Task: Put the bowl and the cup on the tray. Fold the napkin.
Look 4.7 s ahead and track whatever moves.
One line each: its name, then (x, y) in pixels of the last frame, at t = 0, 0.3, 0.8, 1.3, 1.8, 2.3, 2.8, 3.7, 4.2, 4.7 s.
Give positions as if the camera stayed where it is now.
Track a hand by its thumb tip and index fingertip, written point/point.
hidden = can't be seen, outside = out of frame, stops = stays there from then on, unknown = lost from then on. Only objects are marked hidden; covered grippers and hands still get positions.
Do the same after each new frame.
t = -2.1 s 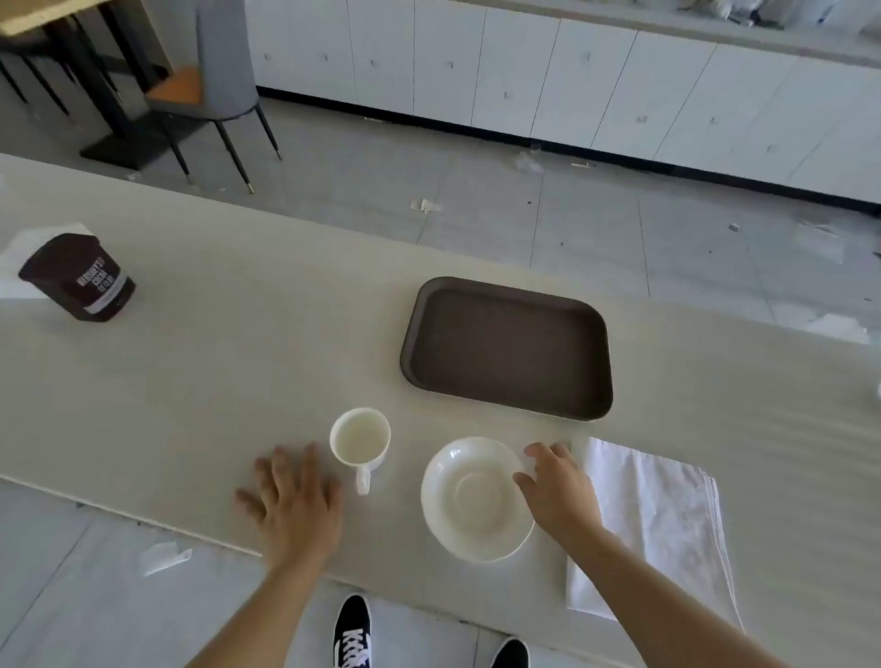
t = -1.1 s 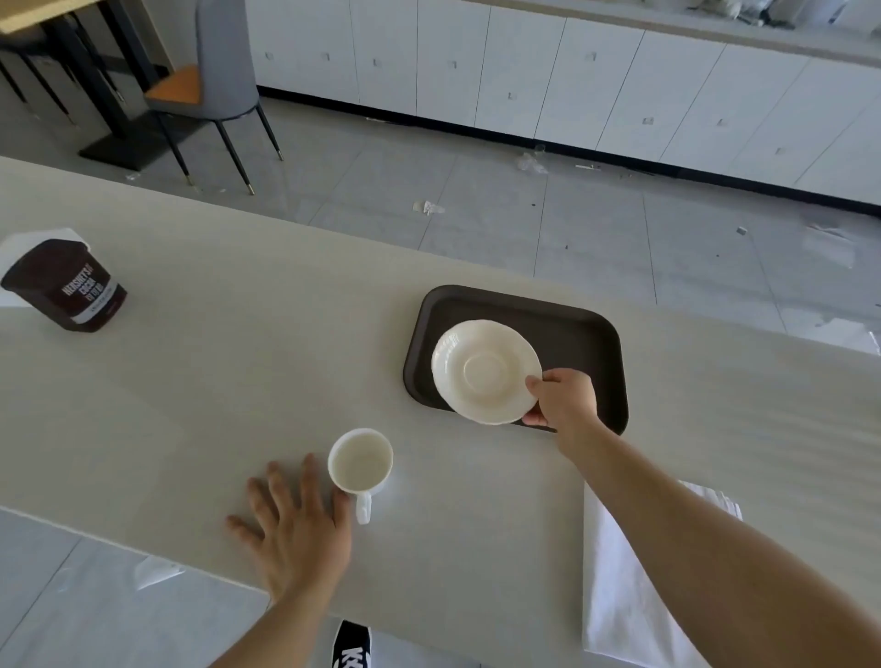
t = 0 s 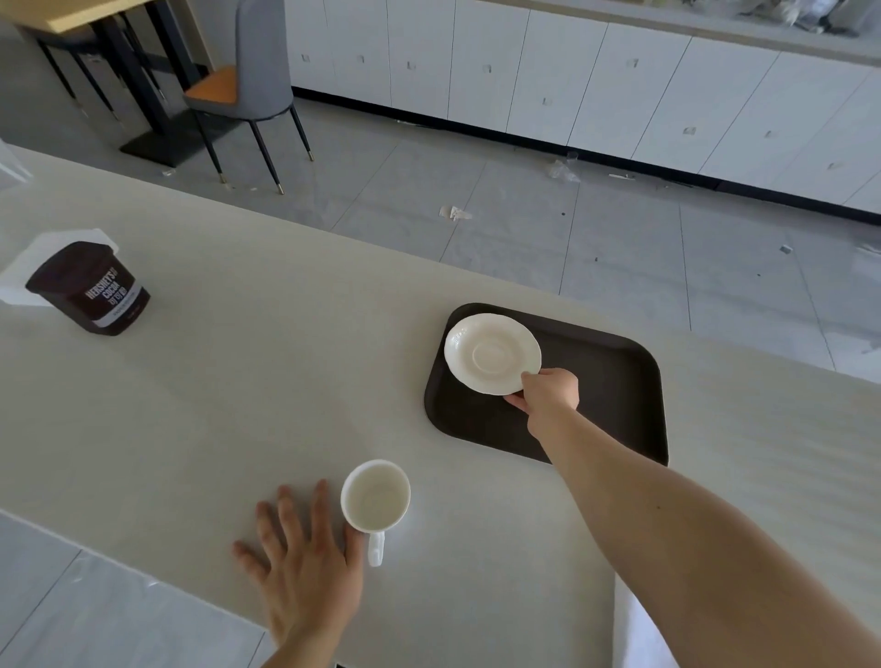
white cup with handle: (376, 500) (376, 500) (376, 500) (376, 500) (459, 453) (565, 408) stops
white cloth napkin: (636, 636) (636, 636) (636, 636) (636, 636) (636, 636) (636, 636) (636, 636) (636, 636) (636, 636) outside
left hand: (358, 523)/(322, 492) (357, 520)/(322, 492) (353, 519)/(318, 490) (350, 522)/(315, 487) (347, 526)/(316, 491) (347, 527)/(316, 495) (346, 527)/(315, 493) outside outside outside
right hand: (525, 386)/(528, 373) (522, 398)/(530, 385) (501, 430)/(496, 426) (360, 555)/(391, 563) (481, 500)/(485, 512) (574, 441)/(575, 457) (560, 440)/(575, 445) (747, 663)/(741, 623) outside outside

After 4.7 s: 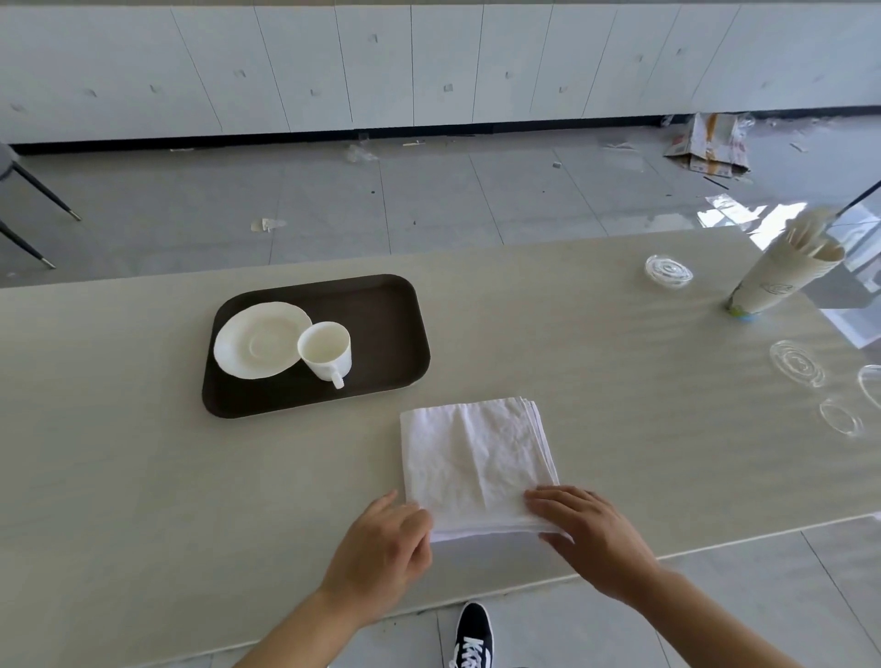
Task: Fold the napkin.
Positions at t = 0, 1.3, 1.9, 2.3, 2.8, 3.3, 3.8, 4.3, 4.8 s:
white cloth napkin: (476, 467) (464, 466) (465, 468) (469, 467) (467, 463) (495, 440) (470, 454) (464, 462) (464, 469)
left hand: (417, 531)/(414, 545) (395, 485)/(395, 459) (406, 468)/(399, 484) (407, 472)/(408, 487) (420, 464)/(416, 454) (525, 453)/(518, 447) (475, 511)/(485, 508) (453, 518)/(468, 508) (442, 492)/(439, 489)
right hand: (539, 542)/(528, 506) (513, 430)/(528, 408) (491, 453)/(504, 408) (455, 446)/(455, 422) (519, 461)/(510, 441) (547, 455)/(540, 470) (520, 467)/(515, 472) (495, 469)/(503, 460) (492, 483)/(504, 469)

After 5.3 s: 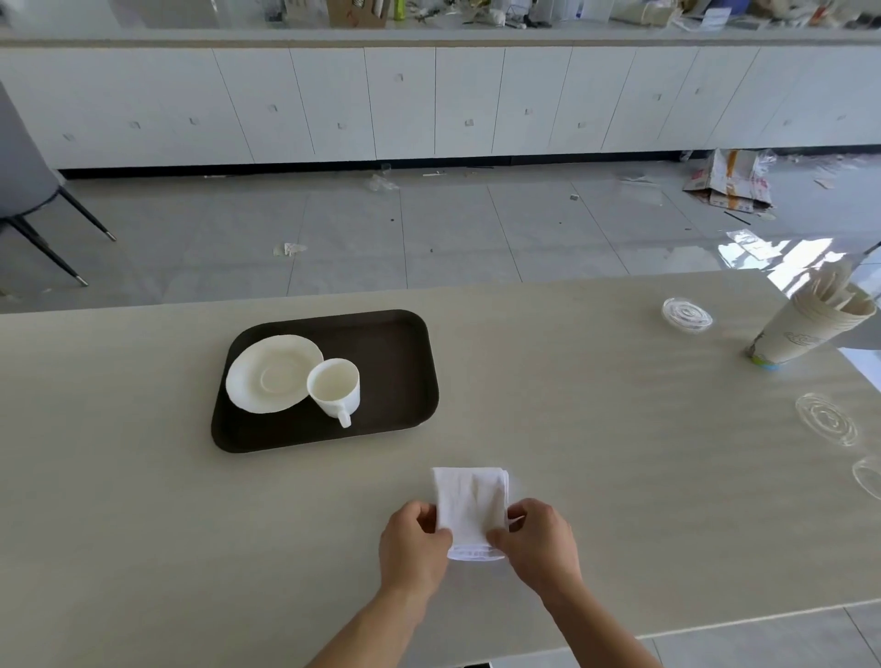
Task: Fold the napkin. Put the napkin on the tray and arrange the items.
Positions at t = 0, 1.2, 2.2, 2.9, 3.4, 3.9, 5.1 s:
shallow white bowl: (274, 373) (274, 373) (274, 373) (271, 373) (275, 372) (271, 362) (267, 357)
white cloth napkin: (471, 511) (394, 342) (345, 351) (297, 349) stops
left hand: (442, 538)/(449, 524) (403, 416)/(392, 385) (265, 476)/(260, 446) (222, 432)/(207, 417) (218, 437)/(208, 421) stops
right hand: (497, 536)/(503, 524) (428, 381)/(435, 389) (391, 361)/(390, 356) (314, 346)/(323, 353) (322, 355)/(320, 353) (316, 338)/(310, 336) (320, 326)/(321, 328)

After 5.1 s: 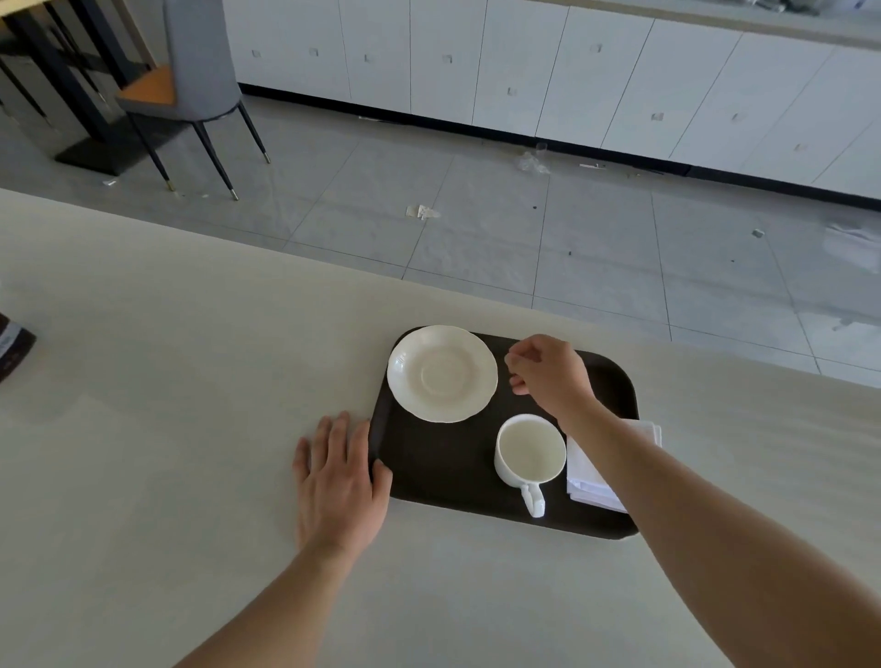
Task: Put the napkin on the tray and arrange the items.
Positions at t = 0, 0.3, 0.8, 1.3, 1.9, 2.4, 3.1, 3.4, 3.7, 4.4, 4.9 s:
white cup with handle: (530, 452) (530, 452) (529, 450) (532, 388) stops
white cloth napkin: (602, 472) (602, 472) (602, 472) (602, 472) (602, 472) (602, 472) (629, 472) (614, 455) (617, 455) (625, 446) (615, 405)
left hand: (372, 465)/(358, 434) (369, 464)/(357, 436) (371, 467)/(358, 441) (373, 464)/(358, 441) (372, 466)/(357, 441) (373, 467)/(358, 441) (374, 468)/(358, 439) (375, 466)/(358, 438) (484, 493)/(481, 467) (574, 480)/(565, 451) (594, 480)/(574, 421)
right hand: (514, 357)/(512, 358) (575, 417)/(568, 417) (527, 492)/(537, 519) (535, 411)/(537, 432) (529, 414)/(531, 433) (524, 413)/(528, 427) (644, 479)/(646, 496) (625, 461)/(635, 483) (622, 457)/(627, 458) (637, 471)/(637, 467) (638, 437)/(640, 438)

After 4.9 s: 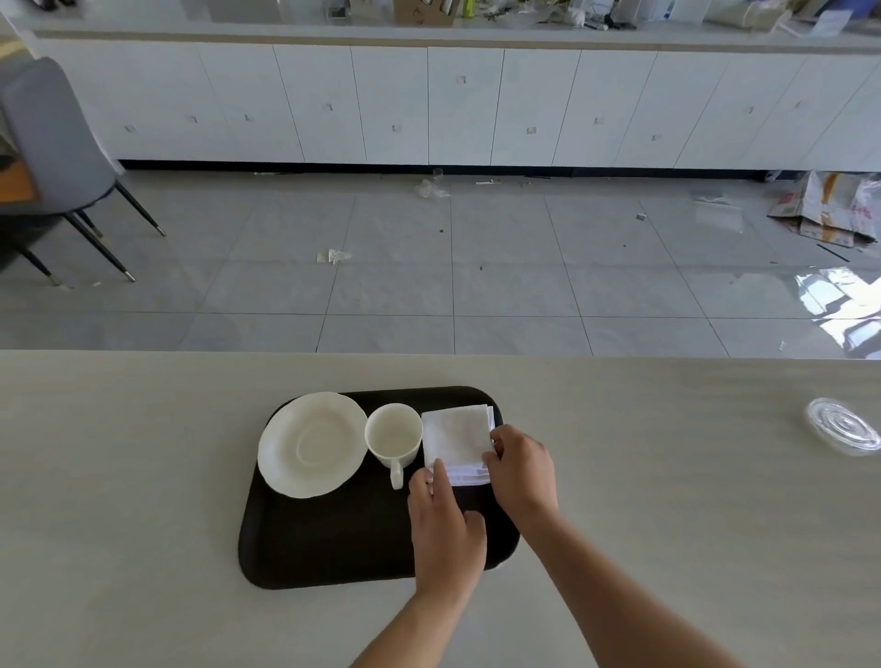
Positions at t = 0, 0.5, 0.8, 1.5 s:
left hand: (462, 515)/(440, 462) (459, 509)/(436, 453) (474, 537)/(467, 477) (479, 512)/(453, 456)
right hand: (501, 461)/(502, 462) (492, 446)/(493, 435) (484, 443)/(486, 416) (478, 444)/(486, 407)

